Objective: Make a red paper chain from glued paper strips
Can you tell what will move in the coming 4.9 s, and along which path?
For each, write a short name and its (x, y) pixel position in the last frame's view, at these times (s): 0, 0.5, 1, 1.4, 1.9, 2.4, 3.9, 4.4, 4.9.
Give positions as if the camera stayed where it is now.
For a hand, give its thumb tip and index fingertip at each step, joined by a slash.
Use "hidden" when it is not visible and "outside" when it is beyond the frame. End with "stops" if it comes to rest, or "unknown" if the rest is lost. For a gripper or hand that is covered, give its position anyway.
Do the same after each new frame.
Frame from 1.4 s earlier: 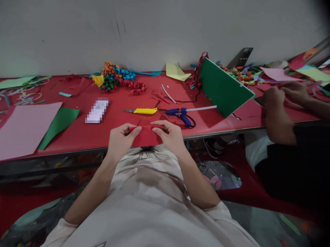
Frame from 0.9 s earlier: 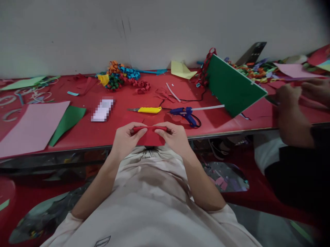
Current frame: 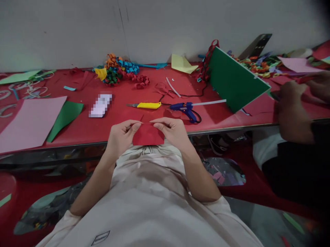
red paper piece: (148, 134) (147, 128) (146, 127) (147, 123) (147, 128) (147, 128) (146, 126) (140, 129) (139, 130)
left hand: (140, 122)/(142, 124) (143, 129)/(136, 113) (147, 126)/(138, 118) (140, 123)/(136, 115) (139, 121)/(138, 126) (137, 121)/(128, 136) (143, 124)/(140, 124) (135, 128)/(135, 130) (135, 133)/(133, 133)
right hand: (153, 124)/(150, 123) (155, 125)/(153, 115) (157, 127)/(151, 119) (153, 126)/(155, 115) (155, 122)/(156, 123) (157, 121)/(161, 130) (152, 127)/(152, 120) (146, 130)/(148, 120) (143, 131)/(145, 121)

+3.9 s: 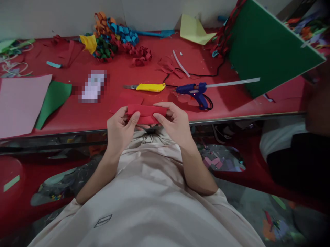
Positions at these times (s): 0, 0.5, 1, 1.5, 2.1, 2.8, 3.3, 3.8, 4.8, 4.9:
red paper piece: (146, 114) (139, 117) (137, 119) (146, 117) (141, 127) (145, 113) (141, 113) (146, 115) stops
left hand: (142, 111)/(139, 110) (133, 116)/(133, 118) (131, 123)/(130, 122) (141, 125)/(140, 116) (134, 126)/(136, 118) (136, 103)/(138, 108) (131, 106)/(134, 107) (137, 110)/(139, 109) (141, 109)/(143, 107) (145, 114)/(142, 106)
right hand: (153, 114)/(154, 105) (147, 118)/(148, 106) (142, 120)/(145, 107) (150, 123)/(153, 107) (150, 132)/(144, 124) (156, 109)/(154, 111) unknown

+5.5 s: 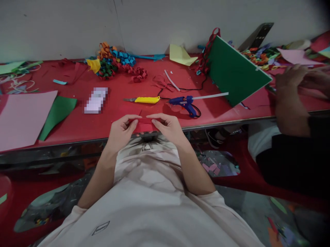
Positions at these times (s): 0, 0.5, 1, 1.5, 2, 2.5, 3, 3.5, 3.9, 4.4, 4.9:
left hand: (139, 121)/(141, 118) (140, 120)/(140, 117) (140, 121)/(140, 118) (139, 122)/(140, 122) (141, 132)/(140, 123) (143, 124)/(138, 114) (139, 118)/(138, 115) (145, 119)/(138, 117) (143, 119)/(139, 121) (142, 123)/(142, 122) (139, 123)/(139, 122)
right hand: (152, 121)/(147, 118) (150, 122)/(145, 117) (147, 121)/(144, 120) (144, 123)/(143, 124) (149, 118)/(146, 118) (149, 122)/(144, 117) (149, 119)/(146, 115) (147, 120)/(147, 119) (148, 119)/(146, 119) (145, 124)/(142, 123) (148, 124)/(143, 122)

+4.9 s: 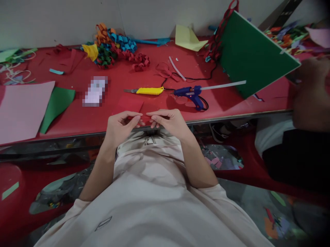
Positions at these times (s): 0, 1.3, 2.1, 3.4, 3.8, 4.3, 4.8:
red paper piece: (145, 119) (149, 114) (152, 108) (146, 112) (146, 112) (148, 108) (146, 102)
blue hot glue gun: (191, 93) (191, 93) (188, 94) (161, 107) (166, 104) (175, 101) (188, 95)
left hand: (141, 116)/(141, 114) (141, 117)/(142, 111) (141, 112)/(145, 109) (139, 113)/(142, 109) (138, 113)/(142, 110) (138, 113)/(141, 110) (135, 108)/(137, 105)
right hand: (150, 117)/(145, 115) (158, 108)/(154, 110) (183, 100)/(185, 105) (159, 113)/(167, 114) (166, 109)/(174, 111) (175, 106)/(180, 109) (196, 105)/(197, 104)

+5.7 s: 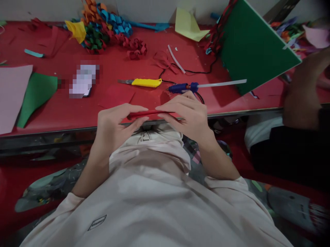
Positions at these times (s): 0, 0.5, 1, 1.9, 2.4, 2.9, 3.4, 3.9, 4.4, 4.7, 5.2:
red paper piece: (151, 115) (143, 115) (142, 122) (141, 120) (143, 120) (141, 117) (136, 117) (132, 118) (161, 58) stops
red paper piece: (115, 97) (115, 97) (115, 97) (115, 97) (115, 97) (115, 97) (115, 97) (115, 97) (115, 97) (115, 97) (121, 106)
left hand: (147, 118)/(145, 110) (143, 113)/(143, 111) (144, 121)/(145, 121) (133, 121)/(135, 120) (144, 132)/(145, 134) (135, 125)/(139, 122) (136, 119)/(141, 115) (139, 120)/(143, 126) (165, 58)/(157, 49) (130, 69)/(128, 68) (118, 125)/(120, 112)
right hand: (159, 115)/(155, 110) (147, 113)/(147, 112) (146, 120)/(147, 123) (148, 120)/(146, 122) (142, 107)/(139, 98) (145, 106)/(146, 111) (137, 123)/(139, 123) (144, 126)/(131, 119) (167, 128)/(160, 122) (172, 126)/(163, 120) (133, 120)/(128, 109)

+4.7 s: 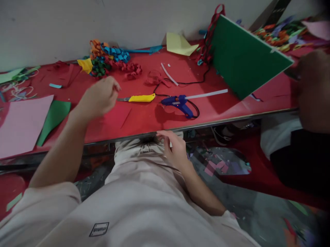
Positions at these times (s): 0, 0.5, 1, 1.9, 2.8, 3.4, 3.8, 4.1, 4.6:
red paper piece: (115, 117) (119, 123) (122, 130) (137, 124) (137, 133) (138, 134) (138, 136) (138, 137) (137, 135)
left hand: (124, 92)/(123, 90) (116, 140)/(116, 128) (113, 138)/(111, 125) (115, 115)/(117, 106) (128, 125)/(127, 117) (130, 126)/(130, 124) (128, 126)/(129, 128) (129, 126)/(133, 126) (124, 134)/(128, 121)
right hand: (165, 139)/(155, 134) (129, 135)/(124, 125) (130, 132)/(128, 131) (141, 119)/(152, 125) (144, 124)/(142, 123) (140, 125)/(141, 122) (141, 123)/(142, 125) (137, 127)/(139, 128) (143, 122)/(140, 123)

